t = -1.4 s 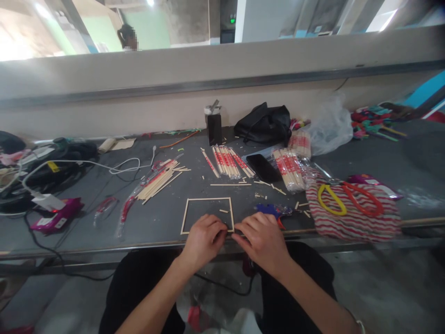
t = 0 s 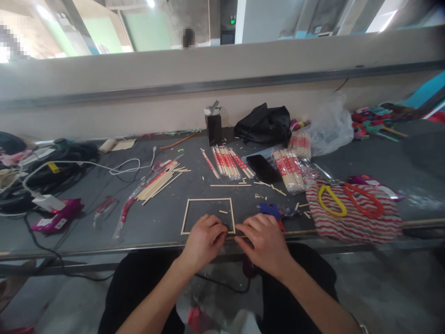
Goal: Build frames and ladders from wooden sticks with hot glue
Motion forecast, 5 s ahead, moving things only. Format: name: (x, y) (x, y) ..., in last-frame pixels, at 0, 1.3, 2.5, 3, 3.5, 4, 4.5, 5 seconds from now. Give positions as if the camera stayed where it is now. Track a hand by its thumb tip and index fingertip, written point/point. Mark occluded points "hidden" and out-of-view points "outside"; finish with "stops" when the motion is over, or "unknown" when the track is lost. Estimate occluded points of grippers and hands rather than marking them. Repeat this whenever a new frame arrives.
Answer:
left hand: (226, 231)/(228, 235) (226, 232)/(229, 236) (181, 214)/(182, 208) (184, 213)/(184, 210) (185, 208)/(187, 208) (182, 202)/(186, 196) (186, 198)/(190, 199) (186, 197)/(189, 200)
right hand: (237, 236)/(234, 229) (237, 232)/(234, 232) (241, 225)/(238, 223) (239, 212)/(235, 216) (235, 207)/(230, 209) (222, 210)/(223, 210) (231, 227)/(228, 230) (213, 194)/(212, 198)

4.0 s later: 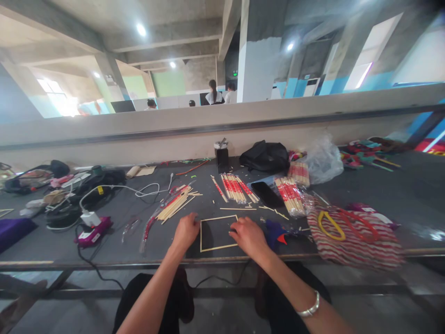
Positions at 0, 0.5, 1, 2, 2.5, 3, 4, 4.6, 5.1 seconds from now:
rectangular wooden stick frame: (220, 233) (220, 233) (220, 233) (217, 234) (216, 235) (216, 224) (230, 202) (228, 200) (225, 200)
scissors with red and yellow handles: (339, 221) (339, 221) (339, 221) (339, 221) (333, 219) (341, 203) (241, 218) (237, 217) (236, 217)
left hand: (197, 222)/(200, 217) (200, 219)/(203, 220) (200, 218)/(203, 221) (197, 224)/(197, 227) (199, 218)/(198, 221) (208, 210)/(211, 200) (218, 200)/(215, 196) (216, 200)/(213, 199) (216, 201)/(213, 200)
right hand: (233, 231)/(234, 232) (241, 245)/(238, 248) (224, 216)/(223, 219) (308, 217)/(307, 217) (328, 220)/(340, 216) (327, 205)/(335, 189) (240, 222)/(238, 207) (240, 222)/(234, 207) (240, 223)/(234, 209)

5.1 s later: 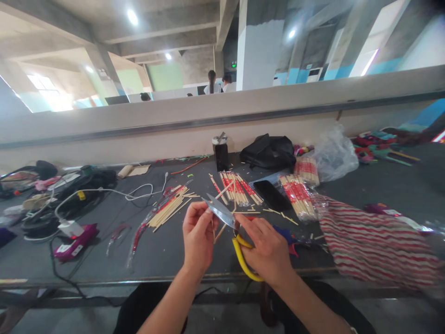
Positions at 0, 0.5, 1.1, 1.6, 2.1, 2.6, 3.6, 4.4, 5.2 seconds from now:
rectangular wooden stick frame: (224, 209) (230, 213) (229, 212) (226, 212) (225, 225) (215, 271) (229, 253) (231, 255) (232, 245)
scissors with red and yellow handles: (237, 228) (241, 229) (239, 228) (240, 230) (258, 224) (252, 233) (253, 227) (253, 227) (267, 221)
left hand: (212, 210)/(209, 209) (213, 210)/(211, 207) (213, 211)/(211, 207) (213, 211)/(212, 207) (208, 208)/(208, 206) (215, 216)/(218, 215) (217, 219)/(218, 217) (217, 219)/(218, 216) (214, 214)/(217, 210)
right hand: (241, 234)/(234, 217) (245, 231)/(238, 214) (243, 230)/(237, 214) (246, 231)/(237, 217) (263, 223)/(255, 207) (258, 233)/(245, 218) (259, 234)/(246, 219) (257, 233)/(245, 219) (265, 222)/(259, 209)

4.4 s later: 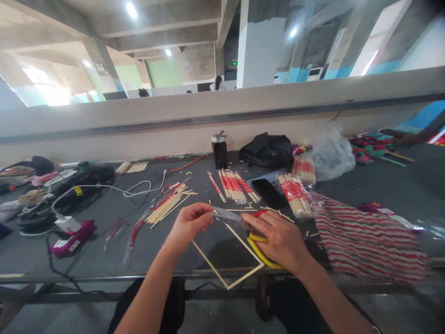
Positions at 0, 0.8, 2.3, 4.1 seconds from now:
rectangular wooden stick frame: (227, 250) (228, 242) (207, 221) (224, 236)
scissors with red and yellow handles: (250, 224) (264, 217) (268, 227) (320, 217)
left hand: (214, 215)/(215, 212) (212, 210)/(214, 206) (188, 196)/(188, 197) (202, 218)/(205, 216)
right hand: (253, 229)/(242, 216) (261, 219)/(256, 206) (262, 232)/(255, 216) (318, 210)/(327, 209)

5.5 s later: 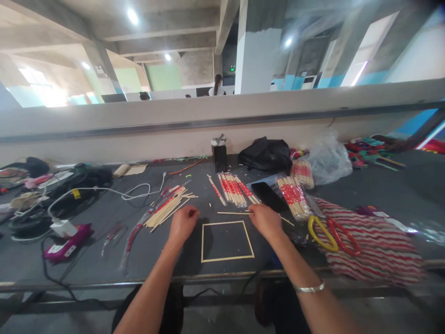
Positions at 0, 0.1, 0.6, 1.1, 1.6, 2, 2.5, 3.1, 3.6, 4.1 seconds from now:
single wooden stick: (234, 213) (235, 213) (239, 208) (209, 207) (195, 213) (185, 208) hidden hidden (174, 226) (174, 226)
pair of wooden chopsticks: (216, 190) (216, 190) (216, 190) (216, 190) (216, 190) (216, 190) (216, 190) (204, 195) (216, 243) (222, 249)
left hand: (197, 212)/(200, 213) (198, 214)/(200, 216) (202, 217)/(205, 219) (215, 211)/(218, 215) (199, 211)/(198, 219) (186, 215)/(186, 218) (186, 211)/(186, 210) (198, 205)/(201, 206) (214, 214)/(218, 215) (231, 263)/(236, 272)
right hand: (254, 212)/(251, 213) (254, 212)/(252, 214) (259, 214)/(256, 218) (221, 228)/(218, 229) (220, 230)/(216, 232) (220, 233)/(217, 234) (243, 199)/(240, 200) (213, 207)/(215, 212) (223, 276)/(218, 281) (227, 299)/(217, 293)

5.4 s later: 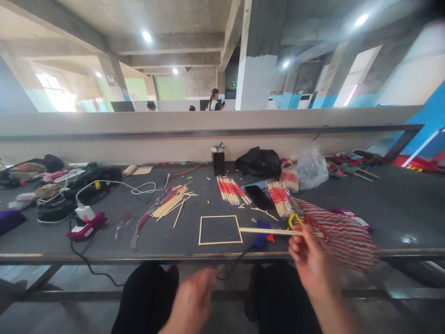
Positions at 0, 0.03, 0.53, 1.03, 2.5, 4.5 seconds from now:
pair of wooden chopsticks: (275, 232) (273, 229) (238, 201) (229, 216) (211, 209) (202, 219)
right hand: (302, 226)/(295, 229) (300, 225)/(293, 227) (256, 190)/(249, 196) (239, 195)/(236, 205) unknown

